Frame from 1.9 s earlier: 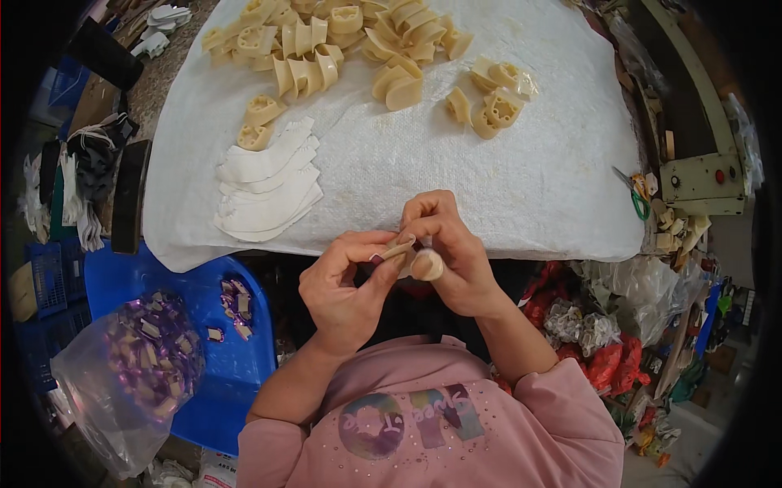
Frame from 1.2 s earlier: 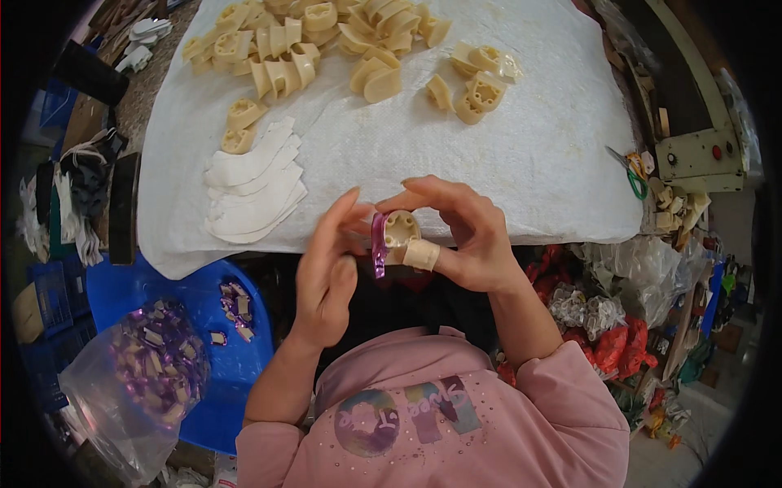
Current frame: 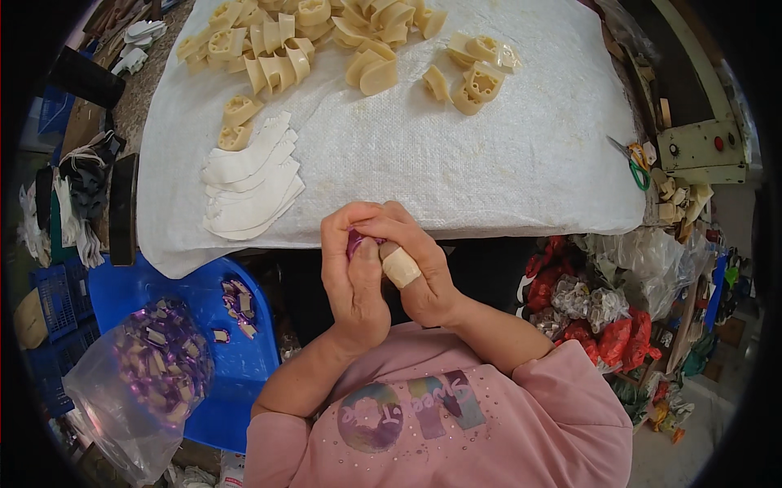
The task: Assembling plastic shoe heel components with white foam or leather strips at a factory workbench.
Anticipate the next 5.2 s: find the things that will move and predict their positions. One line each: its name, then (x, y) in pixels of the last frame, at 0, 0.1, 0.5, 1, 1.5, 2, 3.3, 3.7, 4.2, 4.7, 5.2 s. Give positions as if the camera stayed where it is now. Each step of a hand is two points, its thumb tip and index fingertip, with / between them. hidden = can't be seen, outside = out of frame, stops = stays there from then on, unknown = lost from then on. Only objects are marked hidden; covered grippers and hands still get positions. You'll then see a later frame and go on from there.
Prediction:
beige plastic heel with purple foil wrap: (365, 245) (366, 239) (363, 229) (386, 245) (392, 250) (383, 240) hidden hidden hidden hidden hidden
beige plastic heel: (436, 83) (436, 83) (436, 83) (436, 83) (436, 83) (436, 83) (436, 83) (436, 83) (436, 83) (431, 118) (425, 154)
curved white and metallic purple strip: hidden hidden hidden hidden hidden hidden (250, 217) (312, 168) (331, 185) (349, 202) (334, 201)
left hand: (358, 243)/(359, 198) (354, 241)/(356, 195) (360, 258)/(336, 172) (388, 253)/(375, 209) (418, 255)/(381, 223) (405, 234)/(364, 220) (230, 233)/(214, 201) (231, 236)/(232, 201) (338, 252)/(325, 189) (335, 202)/(363, 185) (310, 205)/(331, 174)
right hand: (384, 257)/(354, 225) (386, 251)/(359, 220) (375, 232)/(386, 194) (401, 212)/(398, 225) (408, 220)/(385, 219) (403, 221)/(376, 210) (269, 208)/(238, 210) (350, 139)/(353, 137) (418, 196)/(403, 189) (448, 101)/(428, 85) (439, 171)/(425, 145)

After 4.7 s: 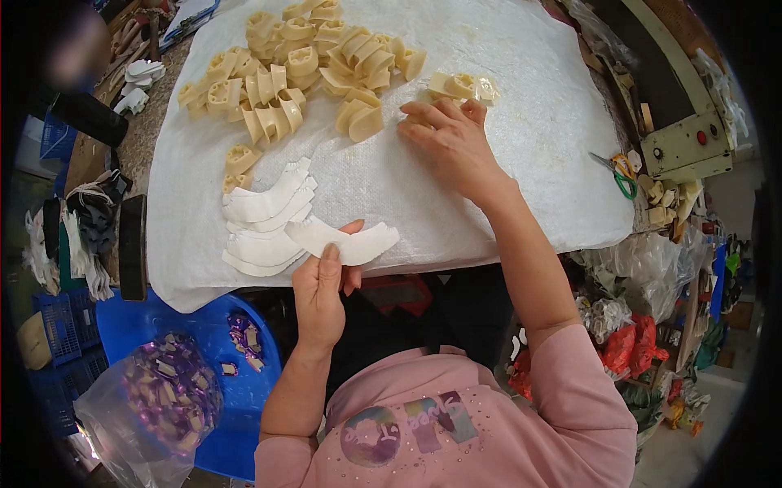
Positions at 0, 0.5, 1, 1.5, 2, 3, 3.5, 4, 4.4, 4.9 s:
beige plastic heel: (413, 160) (410, 193) (373, 275) (384, 275) (365, 264) (382, 272) (381, 281) (346, 260) (385, 279) (369, 270)
curved white and metallic purple strip: (343, 244) (329, 244) (328, 263) (335, 268) (333, 267) (370, 272) (363, 252) (356, 231) (396, 264) (385, 273)
left hand: (330, 245)/(355, 227) (308, 249)/(325, 219) (326, 270)/(350, 235) (341, 278)/(369, 242) (321, 270)/(336, 253) (369, 279)/(365, 263) (388, 275)/(374, 284) (341, 277)/(338, 277) (378, 289)/(373, 288) (369, 282)/(359, 285)
right hand: (429, 140)/(409, 127) (424, 208)/(409, 186) (384, 271)/(382, 258) (390, 265)/(391, 251) (390, 272)/(379, 262) (399, 280)/(386, 273) (404, 285)/(386, 281) (393, 282)/(388, 262) (421, 265)/(399, 258) (402, 265)/(383, 258)

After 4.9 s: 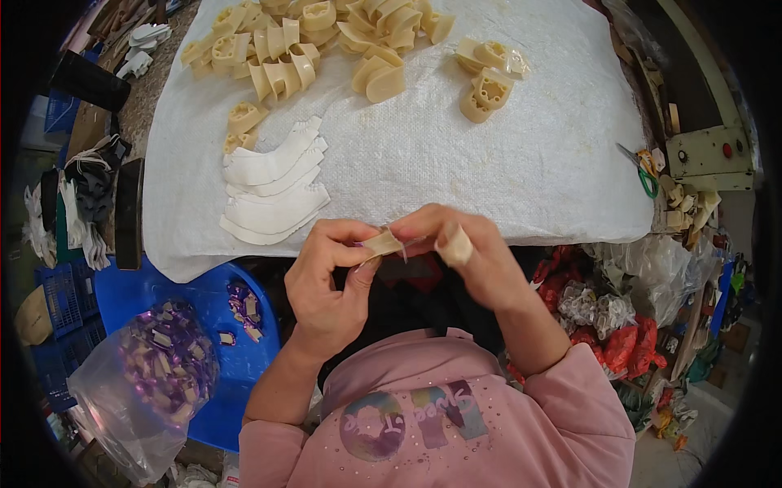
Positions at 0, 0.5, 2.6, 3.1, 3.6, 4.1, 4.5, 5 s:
beige plastic heel: (382, 243) (404, 263) (406, 273) (385, 256) (371, 236) (395, 238) (396, 249) (400, 242)
curved white and metallic purple strip: (401, 248) (395, 275) (388, 265) (377, 240) (356, 215) (390, 263) (394, 268) (407, 265)
left hand: (381, 256)/(369, 259) (403, 263)/(390, 268) (368, 267)/(379, 194) (362, 242)/(359, 195) (281, 235)/(358, 170) (408, 261)/(384, 210) (400, 264)/(388, 216) (417, 245)/(385, 224)
right hand: (421, 240)/(399, 230) (402, 246)/(392, 217) (390, 236)/(383, 243) (390, 264)/(357, 228) (416, 226)/(395, 182) (417, 208)/(404, 216) (405, 227)/(411, 222) (417, 210)/(395, 210)

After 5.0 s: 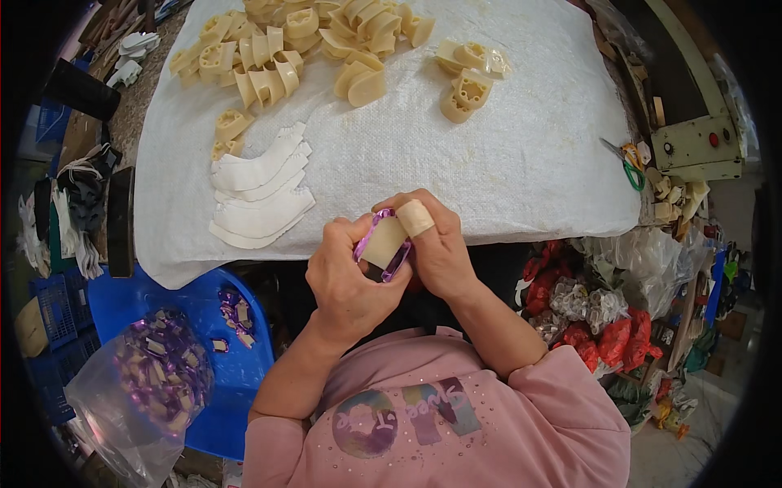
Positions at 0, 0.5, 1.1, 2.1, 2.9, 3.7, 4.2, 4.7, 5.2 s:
beige plastic heel: (385, 243) (367, 227) (403, 256) (226, 308) hidden hidden hidden hidden hidden
curved white and metallic purple strip: (392, 265) (379, 212) (418, 260) (223, 309) hidden hidden hidden hidden hidden
curved white and metallic purple strip: hidden hidden hidden (250, 231) (237, 218) (259, 198) (239, 209) (249, 221) (385, 170)
left hand: (402, 245)/(369, 225) (392, 236)/(365, 210) (388, 258)/(390, 240) (228, 313)/(220, 304) (258, 246)/(248, 238) (257, 247)/(247, 239) (245, 253)/(228, 228) (250, 232)/(245, 215) (208, 240)/(218, 212)
right hand: (400, 211)/(379, 212) (400, 218)/(382, 190) (398, 213)/(381, 227) (305, 214)/(288, 196) (259, 211)/(249, 200) (289, 178)/(274, 169) (277, 203)/(238, 173) (290, 212)/(250, 192) (427, 136)/(435, 97)

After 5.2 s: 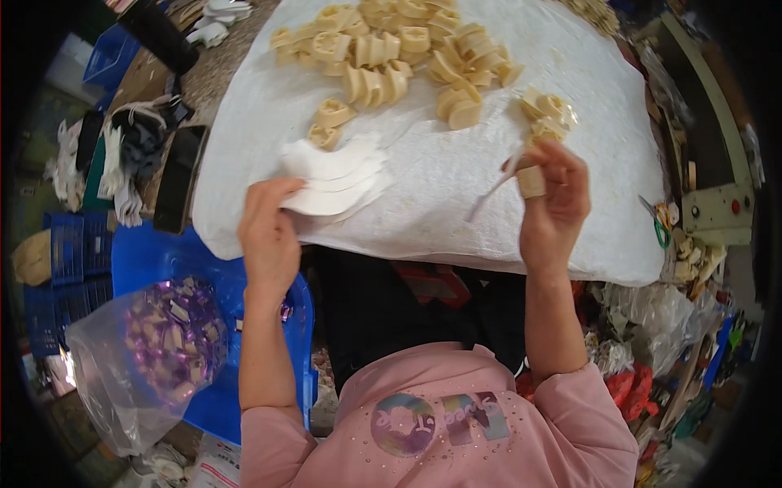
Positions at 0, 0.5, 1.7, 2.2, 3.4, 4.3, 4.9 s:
curved white and metallic purple strip: (492, 192) (471, 201) (441, 225) (398, 193) (432, 239) (463, 239) (473, 255)
beige plastic heel: hidden hidden (488, 151) (524, 170) (469, 259) (473, 247) (483, 260)
beige plastic heel: (547, 132) (547, 132) (479, 147) stops
beige plastic heel: (531, 150) (531, 150) (471, 181) stops
stack of curved white strips: (336, 177) (319, 183) stops
left hand: (284, 217)/(305, 192) (244, 229)/(257, 195) (448, 221)/(462, 207) (398, 192)/(415, 175) (434, 247)/(458, 228) (451, 255)/(458, 239) (476, 258)/(470, 247)
right hand: (521, 171)/(535, 140) (482, 215)/(486, 183) (487, 178)/(477, 142) (531, 189)/(529, 157) (473, 257)/(489, 246) (481, 258)/(482, 245) (489, 274)/(481, 259)

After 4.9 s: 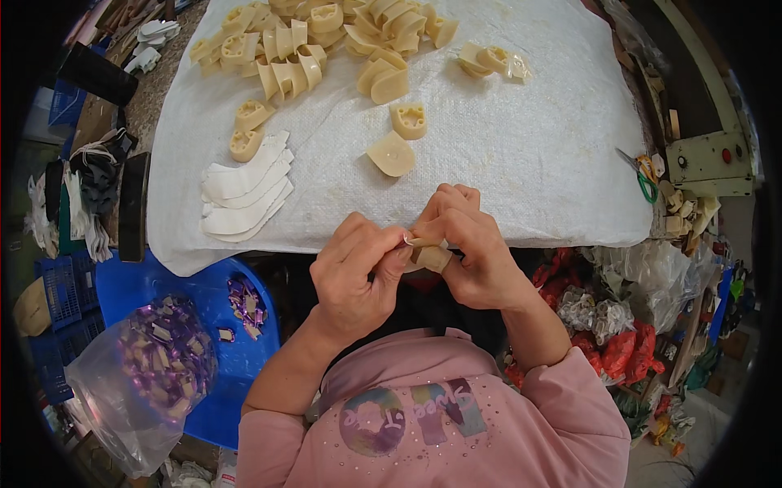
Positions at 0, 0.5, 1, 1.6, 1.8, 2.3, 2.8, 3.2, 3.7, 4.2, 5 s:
curved white and metallic purple strip: (407, 242) (398, 251) (407, 227) (388, 257) (412, 251) (395, 263) (388, 246) (422, 250) (382, 255) (398, 259) (385, 220)
beige plastic heel: (422, 245) (414, 245) (386, 253) (408, 246) (400, 251) (407, 252) (405, 238) (406, 243) (401, 255) (417, 271) (394, 241)
left hand: (411, 244)/(402, 233) (407, 245)/(397, 248) (389, 261)/(377, 261) (396, 256)/(399, 253) (391, 258)/(386, 263) (399, 256)/(390, 261) (410, 248)/(402, 234) (406, 252)/(396, 241) (383, 246)/(395, 193) (385, 269)/(390, 190) (377, 231)/(379, 178)
right hand: (436, 257)/(418, 245) (421, 259)/(409, 242) (426, 242)/(415, 228) (429, 248)/(410, 234) (430, 239)/(412, 227) (411, 246)/(397, 200) (417, 245)/(416, 227) (437, 251)/(426, 232) (409, 268)/(407, 209) (405, 228)/(386, 237) (409, 246)/(389, 205)

